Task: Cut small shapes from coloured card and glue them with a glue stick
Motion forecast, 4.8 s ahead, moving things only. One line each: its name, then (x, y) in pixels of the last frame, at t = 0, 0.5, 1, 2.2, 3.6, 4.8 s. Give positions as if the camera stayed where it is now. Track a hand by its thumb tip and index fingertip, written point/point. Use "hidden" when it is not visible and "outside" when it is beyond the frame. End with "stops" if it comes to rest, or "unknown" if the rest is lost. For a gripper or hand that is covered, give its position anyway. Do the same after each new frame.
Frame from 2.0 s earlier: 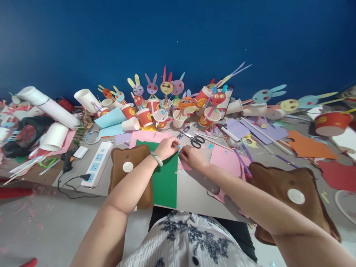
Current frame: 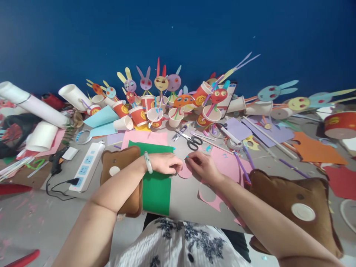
left hand: (174, 172)/(177, 174) (181, 164)/(186, 166) (183, 162)/(187, 162) (186, 161)/(185, 160) (189, 187)/(185, 165) (190, 186)/(187, 162)
right hand: (188, 158)/(189, 161) (190, 156)/(189, 156) (194, 155)/(194, 157) (192, 158)/(191, 160) (196, 163)/(192, 161) (202, 167)/(190, 156)

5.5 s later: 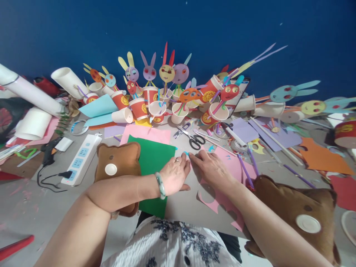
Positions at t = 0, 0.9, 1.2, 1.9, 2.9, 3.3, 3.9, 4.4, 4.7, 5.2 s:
right hand: (201, 167)/(190, 155) (198, 166)/(188, 154) (198, 167)/(188, 154) (201, 169)/(190, 155) (199, 169)/(191, 155) (199, 170)/(190, 155) (198, 168)/(189, 155) (196, 159)/(191, 158) stops

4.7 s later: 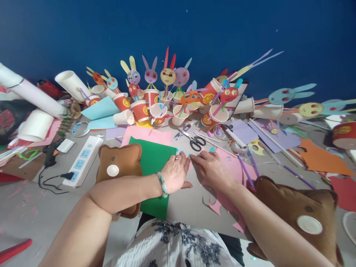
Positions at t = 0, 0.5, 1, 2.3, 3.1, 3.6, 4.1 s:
yellow glue stick: hidden hidden hidden (275, 139) (243, 164) (220, 169) hidden
red glue stick cap: hidden hidden hidden hidden (254, 155) (216, 160) hidden
right hand: (196, 161)/(193, 161) (197, 160)/(191, 156) (215, 163)/(207, 156) (270, 143)/(275, 144) (238, 167)/(234, 165) (218, 167)/(217, 172) unknown

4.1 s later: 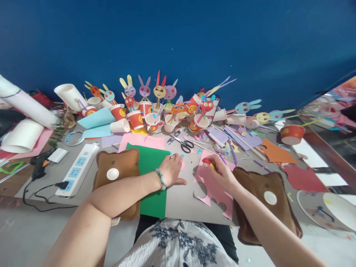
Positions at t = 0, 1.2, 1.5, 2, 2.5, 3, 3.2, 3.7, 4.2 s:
yellow glue stick: hidden (214, 165) (216, 167) (219, 168) (220, 168) (221, 168) (222, 164) (195, 152) (194, 155)
red glue stick cap: hidden (209, 163) (210, 164) (212, 165) (204, 164) (197, 162) stops

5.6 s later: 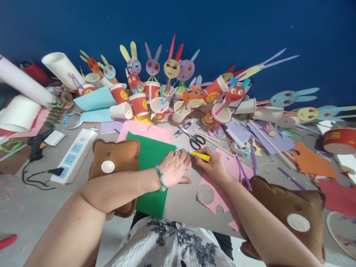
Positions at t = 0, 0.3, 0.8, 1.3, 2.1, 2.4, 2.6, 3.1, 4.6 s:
yellow glue stick: (201, 156) (200, 156) (201, 156) (203, 152) (201, 153) (203, 152) (213, 149) (213, 146) (214, 156)
right hand: (195, 155)/(196, 154) (194, 155)/(196, 154) (195, 155)/(196, 153) (199, 151)/(199, 150) (195, 153)/(196, 152) (197, 151)/(199, 150) (210, 144)/(208, 147) (216, 145)/(212, 141) (219, 152)/(209, 155)

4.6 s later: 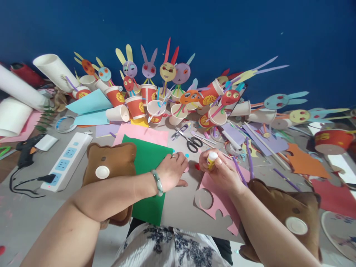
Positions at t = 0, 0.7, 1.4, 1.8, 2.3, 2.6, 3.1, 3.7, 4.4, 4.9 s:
yellow glue stick: (211, 159) (209, 153) (213, 157) (213, 157) (214, 159) (212, 159) (207, 154) (212, 152) (192, 164) (203, 154)
red glue stick cap: (197, 167) (197, 167) (197, 167) (197, 167) (197, 167) (197, 167) (197, 167) (198, 160) (185, 168) (185, 169)
left hand: (188, 184)/(185, 160) (188, 184)/(185, 158) (188, 184)/(186, 160) (187, 184)/(186, 160) (187, 184)/(185, 161) (187, 184)/(186, 160) (188, 184)/(185, 159) (188, 183)/(185, 159) (182, 177)/(180, 165) (184, 172)/(183, 162)
right hand: (216, 156)/(206, 159) (208, 158)/(203, 151) (218, 148)/(205, 156) (214, 152)/(205, 159) (218, 154)/(212, 168) (215, 158)/(210, 162) (208, 151)/(204, 153) (200, 155)/(205, 152) (185, 170)/(189, 165) (198, 156)/(201, 154)

